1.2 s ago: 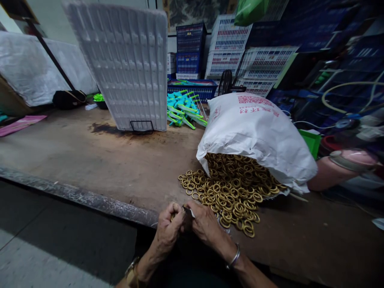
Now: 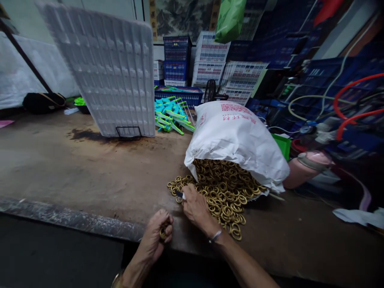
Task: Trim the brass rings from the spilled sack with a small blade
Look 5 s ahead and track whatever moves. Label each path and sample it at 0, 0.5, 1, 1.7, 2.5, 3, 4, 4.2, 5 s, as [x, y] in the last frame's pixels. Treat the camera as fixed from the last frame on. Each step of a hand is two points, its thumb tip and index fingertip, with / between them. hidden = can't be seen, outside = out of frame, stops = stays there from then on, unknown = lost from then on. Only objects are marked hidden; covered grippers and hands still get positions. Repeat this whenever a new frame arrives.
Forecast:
small blade with white-wrapped handle: [181, 195] [196, 207] [195, 207] [194, 213] [187, 214] [175, 197] [189, 200] [189, 203] [184, 217]
handful of brass rings: [164, 230] [182, 219] [182, 221] [179, 229] [175, 261] [161, 253] [173, 220] [176, 218] [175, 222]
left hand: [169, 211]/[167, 217] [183, 212]/[181, 219] [185, 218]/[185, 225] [182, 218]/[182, 227] [179, 241]/[178, 253] [168, 229]/[170, 233] [178, 216]/[181, 214] [178, 214]/[177, 219] [175, 215]/[175, 222]
right hand: [186, 200]/[181, 196] [186, 209]/[188, 216] [185, 210]/[187, 218] [187, 212]/[185, 219] [195, 218]/[187, 214] [180, 199]/[179, 197] [179, 206]/[178, 210] [178, 207]/[180, 214] [188, 220]/[181, 220]

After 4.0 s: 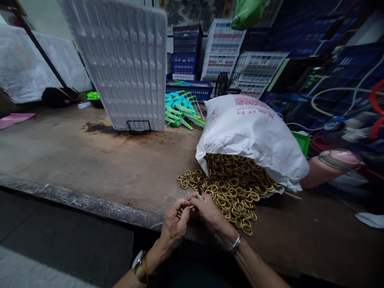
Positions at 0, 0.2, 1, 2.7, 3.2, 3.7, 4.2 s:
small blade with white-wrapped handle: [200, 194] [200, 196] [195, 210] [198, 202] [193, 201] [195, 198] [219, 207]
left hand: [190, 207]/[192, 206] [190, 205]/[188, 211] [187, 206]/[186, 213] unknown
right hand: [190, 199]/[189, 202] [189, 199]/[191, 206] [199, 213]/[192, 212] [202, 205]/[197, 200] [200, 205]/[196, 198] [205, 202]/[198, 198] [208, 206]/[210, 217]

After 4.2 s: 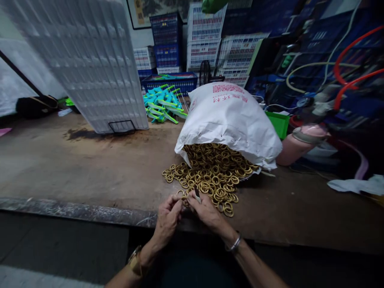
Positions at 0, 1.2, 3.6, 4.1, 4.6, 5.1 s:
small blade with white-wrapped handle: [197, 195] [184, 209] hidden hidden [186, 190] [179, 203]
handful of brass rings: [184, 202] [176, 212] hidden hidden hidden [169, 202]
left hand: [183, 200]/[184, 202] [177, 204]/[176, 209] unknown
right hand: [187, 196]/[190, 205] [189, 211]/[181, 209] unknown

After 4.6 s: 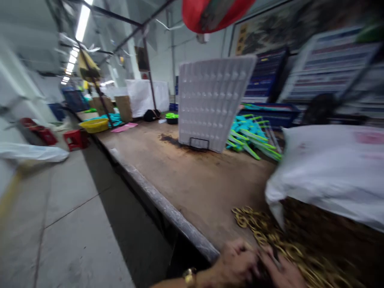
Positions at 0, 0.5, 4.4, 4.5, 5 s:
small blade with white-wrapped handle: [275, 255] [258, 264] [271, 246] [272, 249] [257, 267]
right hand: [256, 250]/[258, 261] [273, 283]/[253, 264] [252, 242]/[247, 245] [259, 248]/[255, 257] [266, 280]/[252, 269]

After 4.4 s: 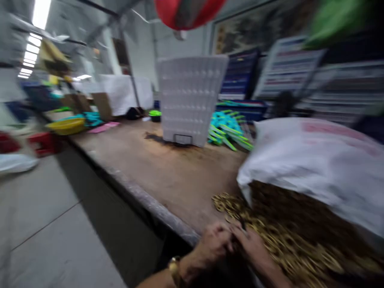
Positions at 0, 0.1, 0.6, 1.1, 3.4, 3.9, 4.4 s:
small blade with white-wrapped handle: [243, 225] [243, 227] [232, 245] [233, 241] [230, 221] [238, 221] [239, 229]
left hand: [235, 233]/[235, 243] [234, 234]/[232, 242] [229, 233]/[225, 241] [230, 240]/[228, 249] unknown
right hand: [228, 224]/[225, 228] [233, 228]/[231, 237] [239, 254]/[229, 247] [240, 251]/[231, 247] [227, 224]/[223, 218] [222, 207]/[218, 210] [232, 228]/[226, 232]

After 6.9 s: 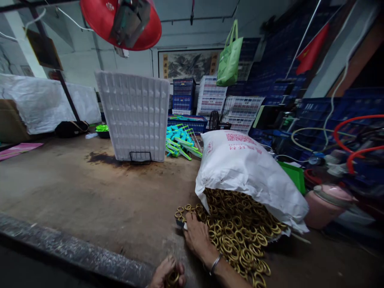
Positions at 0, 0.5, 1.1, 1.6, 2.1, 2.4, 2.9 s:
small blade with white-wrapped handle: [182, 225] [184, 223] [195, 227] [205, 237] [207, 233] [205, 237] [203, 237]
handful of brass rings: [173, 278] hidden hidden [196, 242] [195, 244] [195, 248] [191, 255]
right hand: [188, 229]/[186, 220] [192, 231]/[186, 217] [198, 230]/[190, 226] [199, 236]/[192, 231] [198, 231]/[197, 244] [195, 237]/[195, 243] [194, 240]/[190, 246]

